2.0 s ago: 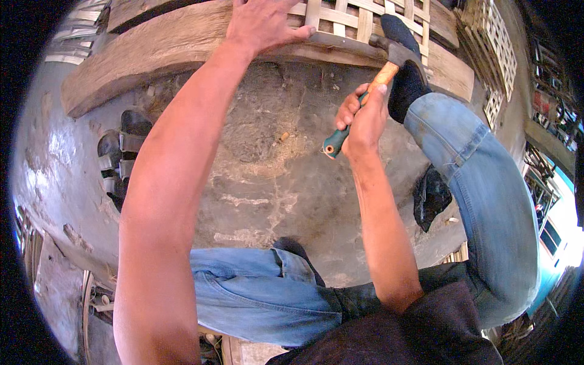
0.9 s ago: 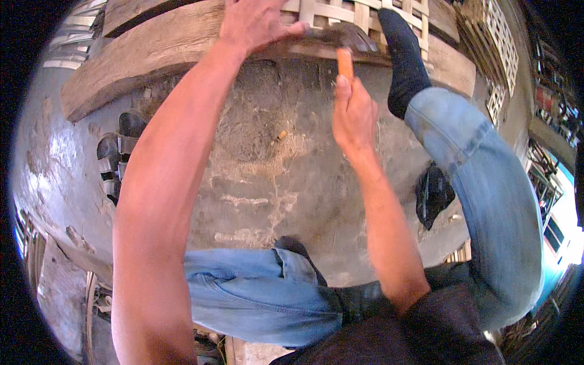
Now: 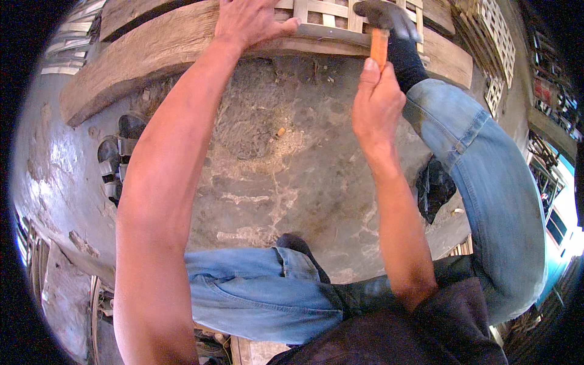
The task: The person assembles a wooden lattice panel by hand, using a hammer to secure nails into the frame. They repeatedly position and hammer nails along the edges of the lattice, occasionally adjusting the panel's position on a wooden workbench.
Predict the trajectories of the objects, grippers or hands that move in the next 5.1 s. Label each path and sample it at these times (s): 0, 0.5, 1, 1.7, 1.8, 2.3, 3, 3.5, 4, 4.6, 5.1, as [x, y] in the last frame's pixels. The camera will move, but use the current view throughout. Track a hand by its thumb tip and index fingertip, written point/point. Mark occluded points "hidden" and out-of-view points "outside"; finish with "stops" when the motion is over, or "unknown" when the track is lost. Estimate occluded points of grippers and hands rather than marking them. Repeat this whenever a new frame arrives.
claw hammer with orange and green handle: [378, 57] outside [496, 166] [392, 141] stops
long bamboo edge strip: [327, 33] [327, 33] [327, 33] [327, 33] [327, 33] [327, 33] [327, 33] [327, 33] [327, 33] [339, 35] [347, 37]
left hand: [289, 22]/outside [295, 15]/outside [83, 126]/[61, 119] [211, 51]/[225, 18] [272, 20]/outside [296, 3]/outside outside [422, 112]/[425, 102] [432, 106]/[428, 100] [369, 35]/[369, 29] [369, 19]/[379, 2]
right hand: [356, 59]/[358, 73] outside [487, 169]/[487, 162] [437, 201]/[437, 198] [429, 192]/[428, 188] [422, 176]/[426, 171] [430, 180]/[431, 175] [468, 163]/[467, 156] [431, 101]/[434, 94] [498, 273]/[503, 269] [437, 74]/[432, 64]

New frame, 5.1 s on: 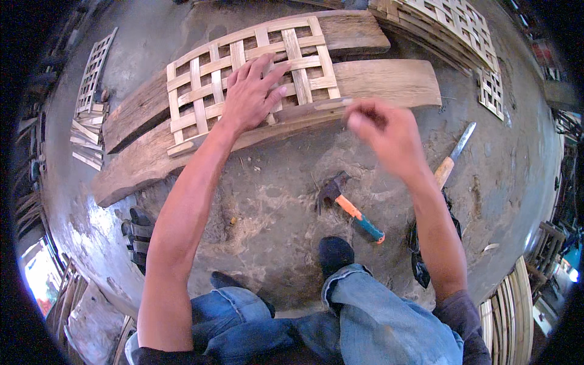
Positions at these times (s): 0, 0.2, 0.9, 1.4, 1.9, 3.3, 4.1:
left hand: [283, 89]/[287, 65] [290, 91]/[295, 66] [289, 89]/[295, 66] [291, 87]/[296, 65] [277, 126]/[274, 112] [275, 128]/[274, 113] [334, 85]/[353, 69]
right hand: [350, 122]/[347, 110] [356, 103]/[355, 94] [353, 108]/[354, 102] [349, 108]/[354, 100] [348, 107]/[355, 100] outside [350, 101]/[353, 97]

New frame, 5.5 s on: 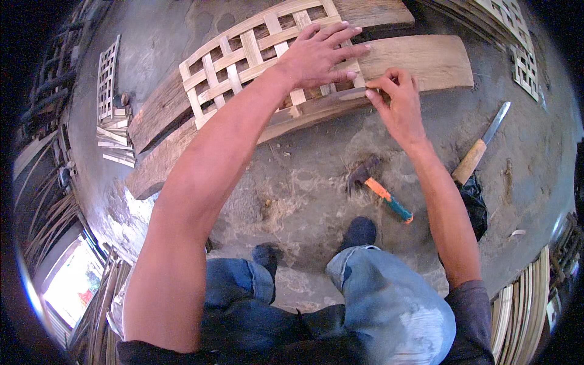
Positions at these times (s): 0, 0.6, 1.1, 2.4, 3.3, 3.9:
left hand: [355, 76]/[369, 46] [363, 83]/[377, 47] [363, 93]/[376, 48] [356, 72]/[375, 42] [177, 127]/[165, 117] [171, 177]/[172, 168]
right hand: [372, 92]/[374, 83] [379, 91]/[382, 85] [381, 94]/[384, 84] [397, 85]/[402, 71] [400, 202]/[403, 197] [395, 220]/[398, 218]

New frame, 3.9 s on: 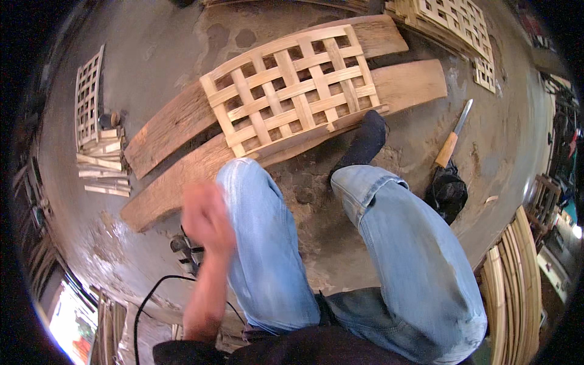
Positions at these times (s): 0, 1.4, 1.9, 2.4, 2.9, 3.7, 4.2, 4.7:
claw hammer with orange and green handle: hidden [438, 84] [410, 170] [404, 170] [392, 167] [348, 152] [352, 121] [357, 124]
small metal nail: hidden [316, 111] [327, 115] [328, 117] [328, 116] [329, 113] [332, 116] [330, 118]
left hand: [219, 196]/[219, 187] [318, 110]/[315, 102] [328, 115]/[326, 108] [326, 117]/[327, 112] [326, 117]/[325, 112] [325, 119]/[330, 108] stops
right hand: [389, 202]/[389, 200] [415, 35]/[412, 39] [410, 177]/[403, 168] [405, 177]/[397, 169] [394, 170]/[384, 163] [337, 151]/[346, 153] [333, 117]/[351, 117] [335, 119]/[352, 119]

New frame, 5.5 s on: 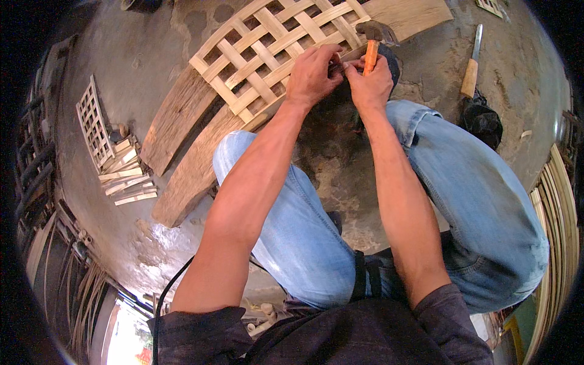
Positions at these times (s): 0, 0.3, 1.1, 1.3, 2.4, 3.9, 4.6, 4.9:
claw hammer with orange and green handle: [370, 63] [369, 64] [370, 80] [359, 99] [369, 67] [355, 98] [370, 70] [374, 77]
right hand: [344, 64]/[365, 60] [344, 64]/[364, 61] [363, 76]/[362, 80] [356, 97]/[353, 99] [347, 66]/[366, 62] [347, 95]/[353, 100] [347, 69]/[364, 67] [363, 76]/[365, 79]

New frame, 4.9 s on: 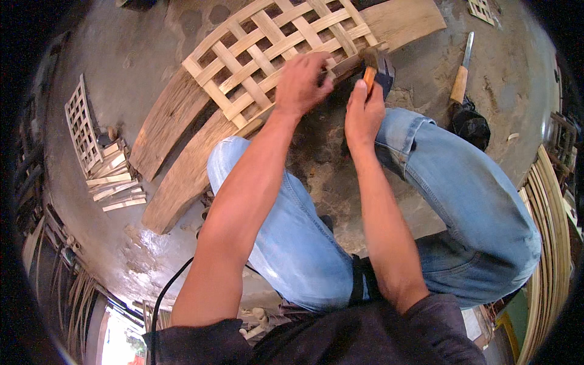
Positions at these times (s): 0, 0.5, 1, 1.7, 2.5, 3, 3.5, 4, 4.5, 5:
claw hammer with orange and green handle: [368, 84] [357, 108] [361, 105] [359, 106] [354, 105] [366, 106] [364, 103] [329, 107] [328, 108] [352, 98]
left hand: [332, 79]/[327, 56] [316, 80]/[317, 51] [319, 79]/[317, 50] [317, 80]/[318, 50] [317, 79]/[319, 50] [317, 79]/[319, 50] [315, 78]/[318, 52] [297, 65]/[317, 50] [301, 67]/[317, 50] [314, 78]/[317, 50]
right hand: [357, 82]/[359, 85] [352, 109]/[352, 112] [353, 107]/[354, 105] [351, 107]/[357, 104] [349, 106]/[352, 106] [353, 107]/[357, 106] [347, 108]/[357, 106] [323, 113]/[335, 114] [321, 113]/[333, 114] [351, 101]/[354, 102]

